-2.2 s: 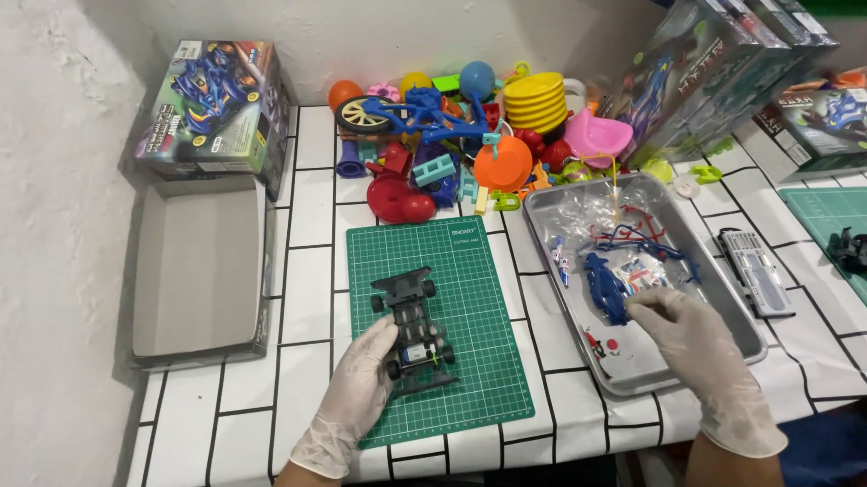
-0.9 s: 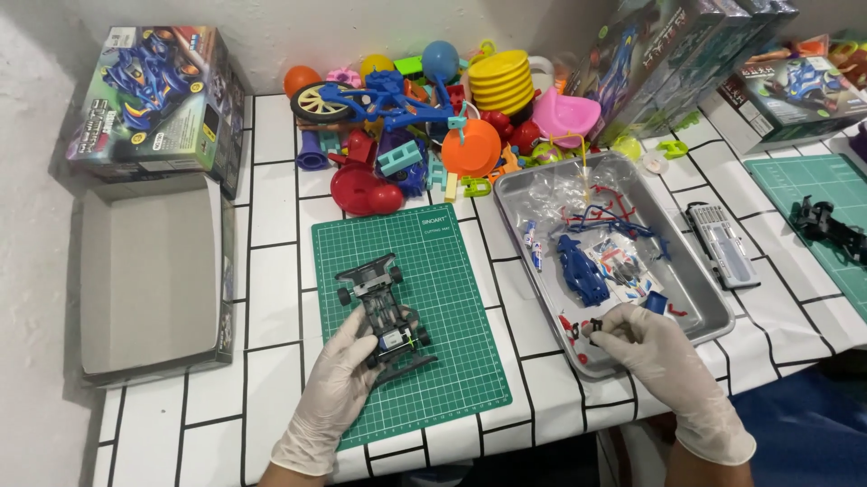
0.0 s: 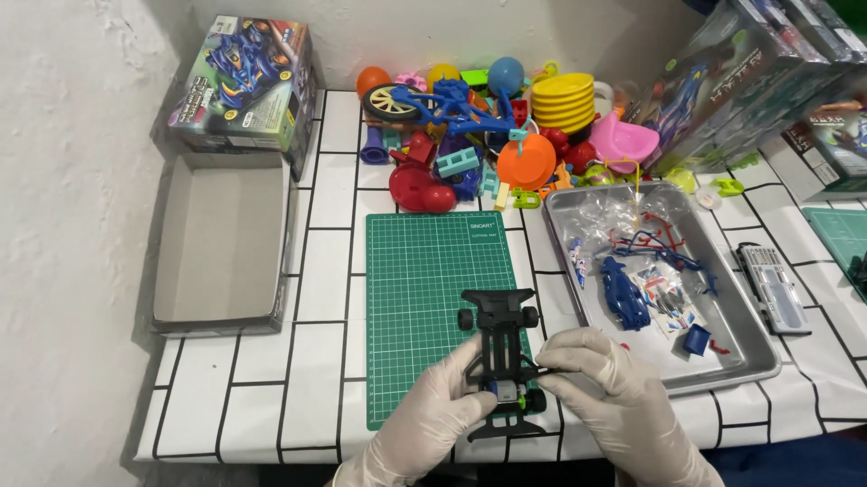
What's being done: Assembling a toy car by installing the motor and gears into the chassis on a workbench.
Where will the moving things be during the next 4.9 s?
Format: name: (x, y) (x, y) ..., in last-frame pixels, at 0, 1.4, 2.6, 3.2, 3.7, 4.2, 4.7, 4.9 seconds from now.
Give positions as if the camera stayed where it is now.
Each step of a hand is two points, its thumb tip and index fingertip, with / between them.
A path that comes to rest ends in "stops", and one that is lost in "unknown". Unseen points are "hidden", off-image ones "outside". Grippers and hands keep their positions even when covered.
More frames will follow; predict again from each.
black toy car chassis: (501, 363) (493, 361) (484, 375) (480, 373) (473, 373) (471, 376) (493, 375) (502, 368)
small black plastic clip: (545, 371) (513, 354) hidden hidden hidden hidden hidden hidden
left hand: (509, 393)/(518, 332) (479, 353)/(490, 335) (496, 362)/(506, 349) (492, 361)/(507, 345) (483, 356)/(507, 345) (474, 356)/(499, 351) (489, 363)/(509, 340) (488, 373)/(508, 350)
right hand: (543, 379)/(540, 360) (510, 369)/(511, 339) (508, 378)/(499, 356) (507, 387)/(505, 354) (491, 386)/(499, 369) (492, 383)/(504, 372) (509, 375)/(508, 359) (518, 370)/(518, 357)

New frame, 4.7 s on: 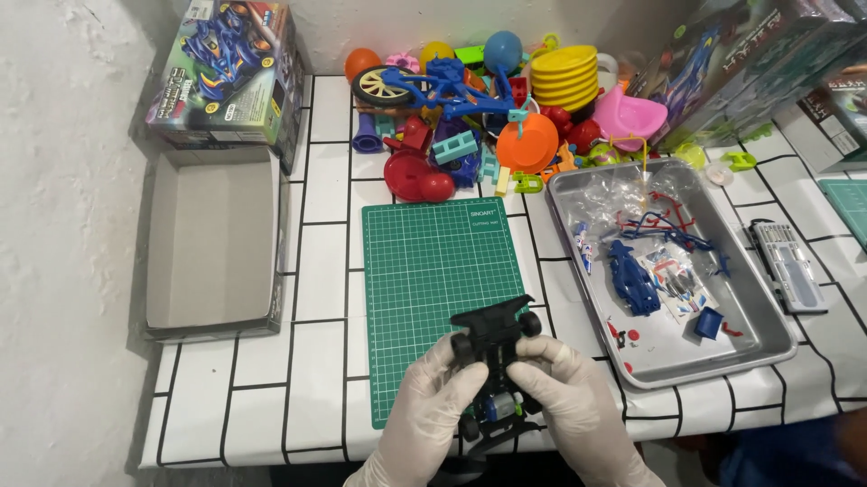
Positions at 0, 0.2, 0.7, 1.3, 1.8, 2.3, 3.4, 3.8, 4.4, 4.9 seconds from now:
black toy car chassis: (494, 372) (503, 365) (503, 370) (501, 371) (471, 360) (457, 363) (478, 370) (478, 366) (499, 392) (499, 395)
small black plastic clip: hidden hidden hidden hidden (500, 364) (485, 365) (507, 370) (507, 369) (524, 403) (526, 410)
small red guide roller: (633, 334) (633, 334) (633, 334) (633, 334) (633, 334) (633, 334) (644, 311) (606, 331) (558, 337) (545, 337)
left hand: (489, 362)/(510, 337) (489, 372)/(508, 347) (499, 374)/(509, 346) (495, 364)/(510, 345) (469, 343)/(480, 332) (452, 343)/(476, 341) (451, 341)/(497, 345) (459, 331)/(500, 345) (496, 373)/(522, 347) (498, 377)/(526, 356)
right hand: (512, 369)/(510, 353) (520, 364)/(521, 351) (514, 370)/(506, 349) (513, 366)/(505, 347) (541, 361)/(526, 359) (649, 330)/(642, 326) (646, 319)/(644, 304) (609, 336)/(610, 328) (562, 345)/(564, 329) (551, 346)/(549, 333)

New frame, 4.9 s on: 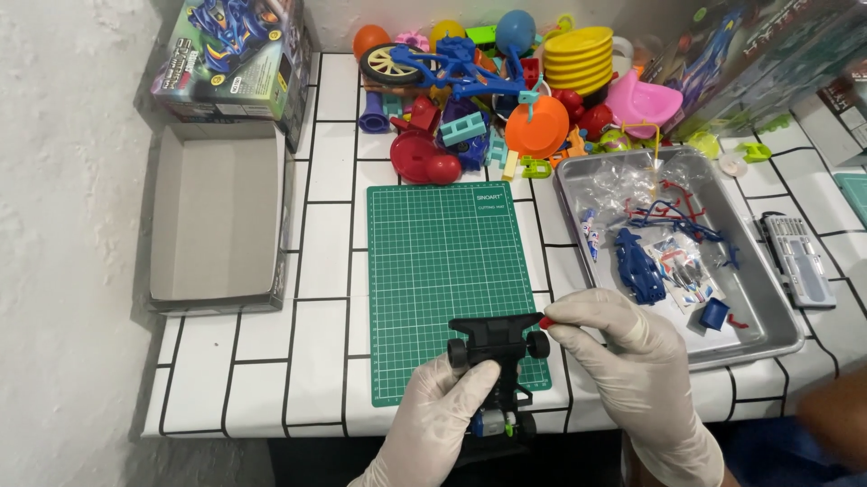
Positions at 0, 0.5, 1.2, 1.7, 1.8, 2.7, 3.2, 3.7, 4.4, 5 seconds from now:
black toy car chassis: (497, 379) (497, 378) (494, 375) (491, 372) (491, 372) (487, 370) (485, 366) (448, 341) (467, 366) (494, 392)
small black plastic clip: (524, 395) (525, 397) (522, 392) (519, 388) (519, 388) (517, 387) (515, 381) (477, 345) (499, 378) (527, 402)
small red guide roller: (546, 322) (542, 318) (541, 314) (536, 309) (534, 309) (531, 307) (528, 303) (477, 273) (500, 301) (525, 322)
left hand: (497, 361)/(526, 342) (495, 359)/(529, 362) (493, 354)/(529, 363) (489, 349)/(525, 341) (487, 349)/(524, 345) (483, 349)/(522, 353) (481, 344)/(520, 351) (441, 308)/(469, 320) (464, 342)/(493, 356) (508, 381)/(525, 379)
right hand: (552, 331)/(550, 318) (552, 326)/(546, 310) (541, 332)/(542, 299) (549, 330)/(550, 303) (552, 328)/(554, 305) (547, 335)/(553, 311) (560, 338)/(561, 331) (682, 332)/(687, 342) (643, 338)/(643, 343) (646, 338)/(647, 342)

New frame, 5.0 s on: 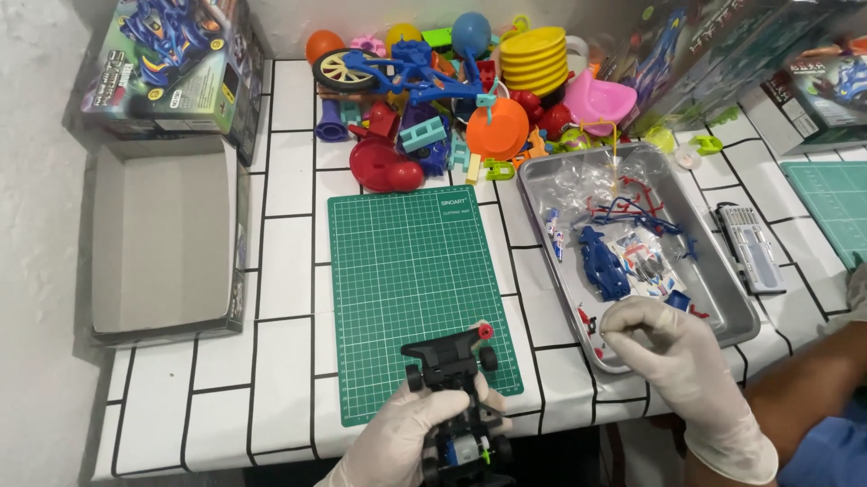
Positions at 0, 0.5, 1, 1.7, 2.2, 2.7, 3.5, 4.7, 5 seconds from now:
black toy car chassis: (458, 405) (476, 428) (467, 433) (468, 425) (476, 414) (465, 418) (468, 416) (465, 413) (461, 414)
small black plastic clip: (492, 413) (511, 452) (501, 457) hidden hidden hidden hidden hidden hidden
small red guide roller: (485, 331) (506, 360) (499, 364) (498, 369) (500, 365) (493, 364) stops
left hand: (471, 392)/(488, 389) (477, 431)/(500, 369) (474, 443)/(497, 370) (489, 442)/(495, 355) (485, 411)/(495, 348) (484, 363)/(460, 407) (485, 425)/(484, 344) (471, 386)/(489, 343) (476, 376)/(482, 362)
right hand: (608, 337)/(609, 341) (525, 371)/(525, 372) (512, 366)/(511, 369) (507, 368)/(505, 365) (505, 370)/(506, 364) (500, 367)/(500, 360) (499, 367)/(495, 358) (503, 370)/(497, 360) (496, 366)/(494, 358)

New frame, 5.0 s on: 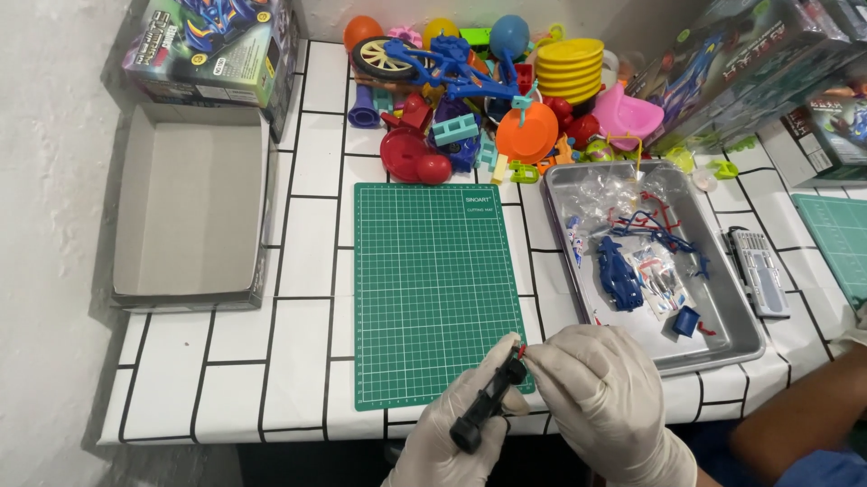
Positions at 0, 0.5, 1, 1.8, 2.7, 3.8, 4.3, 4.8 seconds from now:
black toy car chassis: (489, 402) (491, 400) (459, 385) (468, 376) (501, 400) (544, 441) stops
small red guide roller: (523, 350) (521, 348) (480, 313) (495, 312) (545, 338) (602, 412) (602, 421) (595, 414)
small red guide roller: hidden hidden (613, 361) (613, 361) (613, 361) (552, 375) (531, 379) (525, 371)
left hand: (507, 366)/(511, 353) (487, 413)/(506, 333) (470, 365)/(489, 359) (472, 357)/(507, 356) (510, 389)/(528, 347) (558, 460)/(586, 466) outside outside/(574, 477)
right hand: (535, 356)/(536, 348) (526, 350)/(523, 357) (661, 313)/(665, 315) (602, 349)/(594, 333) (613, 345)/(615, 345) (558, 387)/(549, 371) (532, 387)/(521, 379) (530, 378)/(517, 370)

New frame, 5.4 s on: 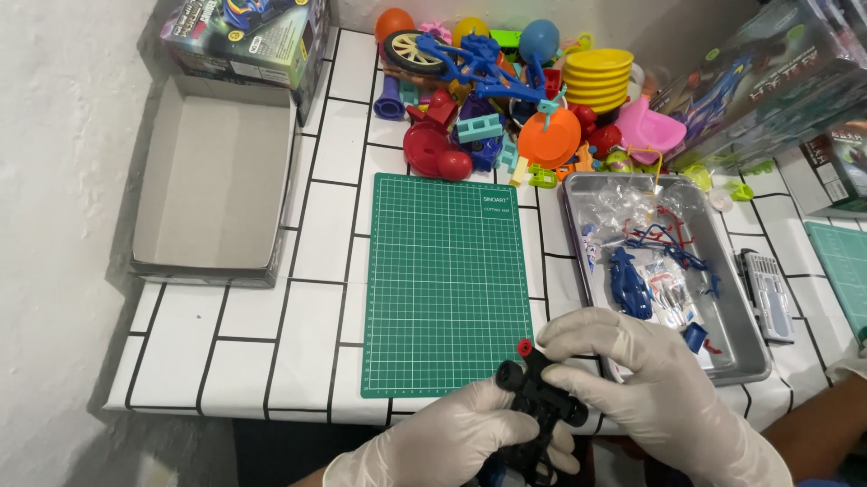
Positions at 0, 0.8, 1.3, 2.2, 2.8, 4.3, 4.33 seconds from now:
black toy car chassis: (536, 417) (523, 406) (488, 392) (517, 410) (573, 445) (536, 419) (536, 418)
small red guide roller: (597, 390) (584, 370) (546, 355) (580, 386) (627, 437) hidden hidden
small red guide roller: (524, 348) (514, 335) (481, 319) (518, 339) (561, 379) (536, 368) (535, 367)
left hand: (544, 432)/(579, 420) (537, 408)/(574, 402) (500, 377)/(528, 395) (519, 414)/(553, 408) outside (528, 414)/(559, 446) (531, 441)/(549, 460)
right hand: (548, 371)/(543, 347) (623, 344)/(620, 324) (643, 365)/(633, 360) (628, 357)/(627, 365) (584, 390)/(585, 390) (553, 368)/(555, 363) (553, 366)/(556, 364)

